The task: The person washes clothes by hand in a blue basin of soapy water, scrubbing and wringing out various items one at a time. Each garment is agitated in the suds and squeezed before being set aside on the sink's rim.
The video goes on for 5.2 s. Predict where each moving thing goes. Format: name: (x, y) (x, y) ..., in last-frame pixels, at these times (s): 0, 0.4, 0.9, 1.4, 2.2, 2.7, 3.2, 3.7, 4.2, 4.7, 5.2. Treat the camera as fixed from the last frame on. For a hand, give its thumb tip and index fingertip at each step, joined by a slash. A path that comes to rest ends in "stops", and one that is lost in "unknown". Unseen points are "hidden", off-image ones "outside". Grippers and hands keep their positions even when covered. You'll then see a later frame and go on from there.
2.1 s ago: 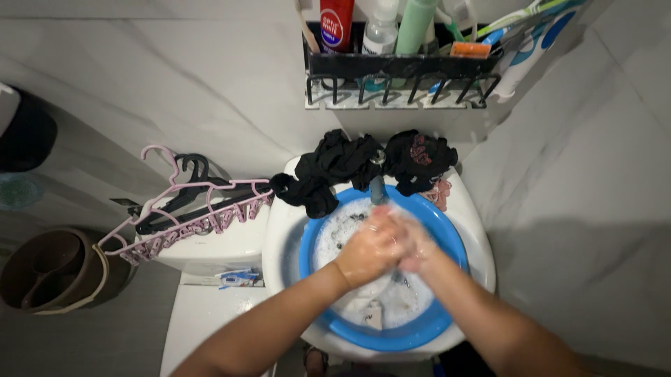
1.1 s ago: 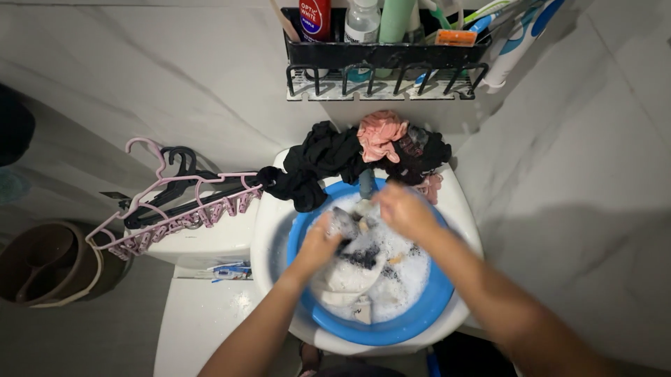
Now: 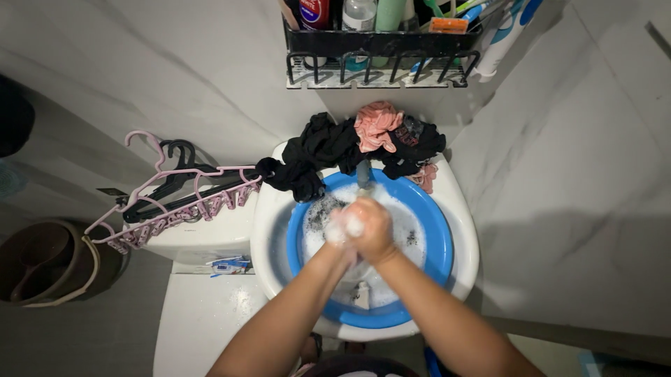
purple and yellow sock: (352, 224) (382, 233) (407, 224) (382, 216) (354, 233) (355, 229) (357, 225) (366, 229) (351, 228) (356, 231) (347, 229)
purple and yellow sock: hidden (348, 234) (355, 232) (378, 242) hidden hidden hidden hidden hidden hidden hidden
left hand: (356, 212)/(367, 215) (336, 229)/(324, 217) (327, 216)/(326, 218) (361, 211)/(370, 210) (353, 238)/(361, 244) (350, 226)/(349, 231) (339, 215)/(351, 218) (361, 228)/(355, 218) (343, 223)/(350, 215) (353, 237)/(353, 237) (333, 215)/(340, 217)
right hand: (335, 230)/(346, 210) (400, 231)/(395, 216) (418, 212)/(411, 211) (397, 198)/(395, 187) (350, 236)/(358, 224) (365, 234)/(364, 230) (376, 230)/(377, 211) (380, 226)/(373, 209) (364, 228)/(361, 202) (367, 228)/(363, 215) (363, 241)/(353, 221)

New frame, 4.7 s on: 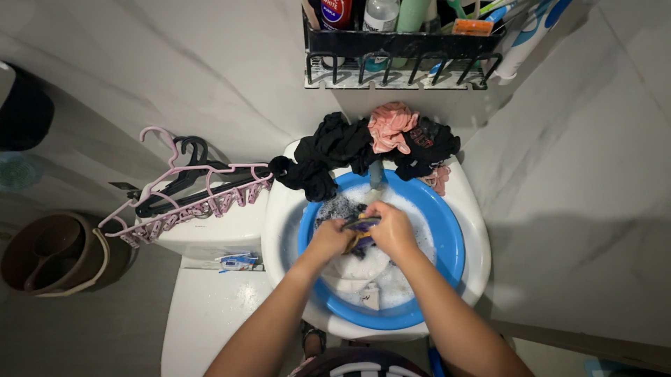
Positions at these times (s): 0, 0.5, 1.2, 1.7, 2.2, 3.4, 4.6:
purple and yellow sock: (361, 230) (352, 228) (366, 233) (371, 227) (375, 224) (372, 211) (382, 230)
left hand: (358, 236)/(357, 236) (338, 214)/(345, 216) (355, 226)/(362, 222) (370, 235)/(377, 226) (351, 212)/(359, 217) (361, 216)/(357, 225) (322, 219)/(327, 208)
right hand: (372, 227)/(368, 214) (367, 240)/(358, 220) (377, 224)/(352, 221) (380, 225)/(360, 218) (382, 226)/(367, 211) (368, 218)/(362, 207) (398, 210)/(412, 213)

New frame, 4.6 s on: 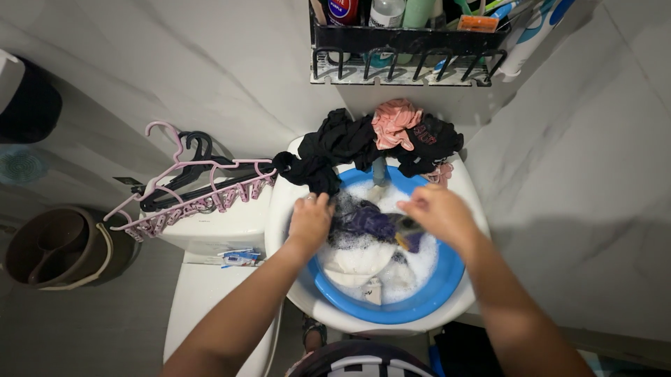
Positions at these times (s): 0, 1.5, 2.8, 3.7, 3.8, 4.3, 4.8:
purple and yellow sock: (386, 226) (411, 218) stops
purple and yellow sock: (346, 222) (353, 215) (370, 216) (358, 221) (358, 221) (367, 226) (364, 227)
left hand: (325, 215)/(330, 205) (343, 214)/(341, 210) (359, 205)/(361, 212) (342, 216)/(351, 209) (342, 212)/(352, 207) (358, 227)/(358, 215) (355, 220)/(364, 216)
right hand: (401, 207)/(415, 210) (360, 237)/(360, 228) (384, 208)/(380, 183) (362, 227)/(376, 206) (361, 232)/(372, 213) (383, 227)/(369, 214) (376, 232)/(370, 218)

